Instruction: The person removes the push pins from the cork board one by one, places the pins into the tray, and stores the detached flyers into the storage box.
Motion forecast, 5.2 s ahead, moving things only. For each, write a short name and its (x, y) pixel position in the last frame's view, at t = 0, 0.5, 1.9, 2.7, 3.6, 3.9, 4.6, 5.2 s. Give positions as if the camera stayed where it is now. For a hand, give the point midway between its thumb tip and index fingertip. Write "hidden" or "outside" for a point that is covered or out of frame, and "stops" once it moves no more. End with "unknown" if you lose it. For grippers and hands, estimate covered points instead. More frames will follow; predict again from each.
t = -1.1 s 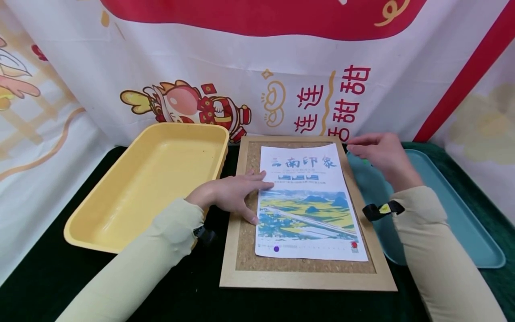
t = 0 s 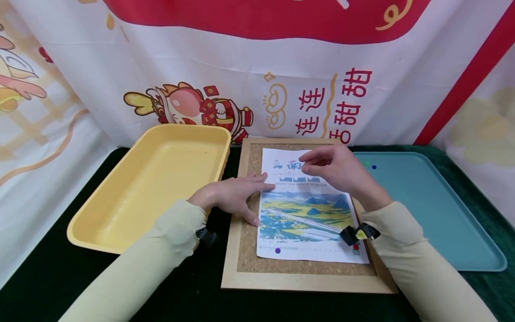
right hand: (296, 165) (286, 179) (274, 227) (273, 247) (274, 251) (275, 250) (275, 247) (277, 233)

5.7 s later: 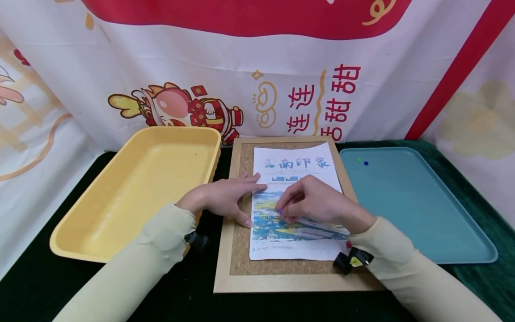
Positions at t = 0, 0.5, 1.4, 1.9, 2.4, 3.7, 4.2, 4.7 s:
purple push pin: (280, 213) (289, 194) (305, 180) (322, 170) hidden hidden hidden hidden
right hand: (276, 211) (284, 193) (300, 178) (316, 165) (332, 158) (365, 153) (368, 158) (369, 162)

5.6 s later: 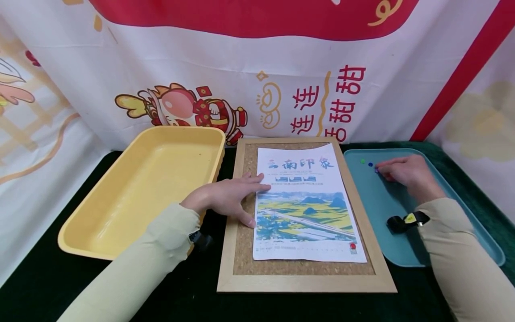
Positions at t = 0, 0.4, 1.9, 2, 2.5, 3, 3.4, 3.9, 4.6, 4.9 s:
right hand: (376, 165) (375, 160) (354, 173) (352, 178) (348, 205) (347, 226) (346, 237) (346, 245) (348, 246) (346, 241)

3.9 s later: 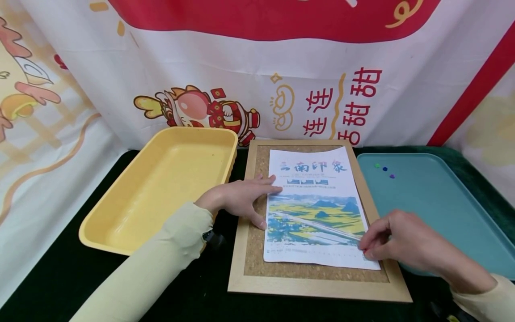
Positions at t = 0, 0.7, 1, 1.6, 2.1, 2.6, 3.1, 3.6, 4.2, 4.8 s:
red push pin: hidden hidden hidden hidden (365, 249) (365, 249) (363, 240) (361, 215) (369, 187) (378, 167)
right hand: (358, 250) (360, 251) (359, 245) (357, 243) (355, 244) (355, 243) (353, 235) (352, 209) (361, 180) (370, 159)

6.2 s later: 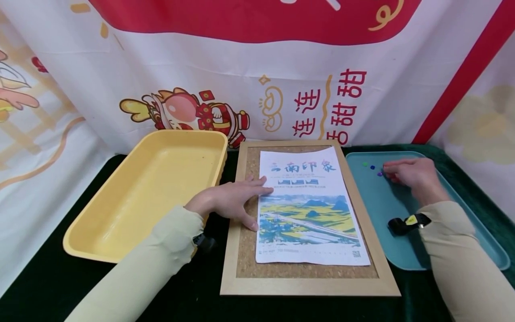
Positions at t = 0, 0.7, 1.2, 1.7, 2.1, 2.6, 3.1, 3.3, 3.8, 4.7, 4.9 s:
landscape paper flyer: (307, 205) (307, 205) (307, 205) (307, 205) (307, 205) (307, 205) (306, 204) (306, 203) (306, 202) (304, 173) (299, 168)
right hand: (383, 164) (385, 168) (383, 168) (382, 163) (375, 159) (339, 162) (334, 165) (334, 166) (335, 168) (344, 145) (340, 141)

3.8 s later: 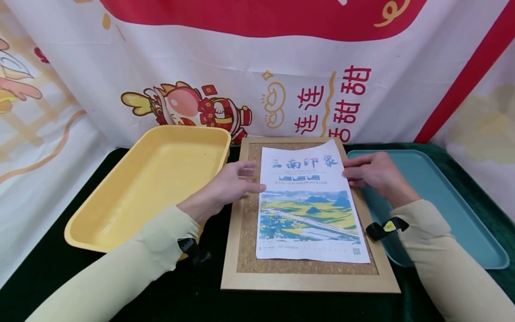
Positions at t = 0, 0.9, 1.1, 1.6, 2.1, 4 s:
landscape paper flyer: (307, 199) (306, 170) (301, 165) (281, 159) (250, 155) hidden
left hand: (258, 175) (252, 172) (248, 166) (226, 159) (199, 160) unknown
right hand: (337, 165) (346, 143) (343, 139) (325, 131) (295, 129) unknown

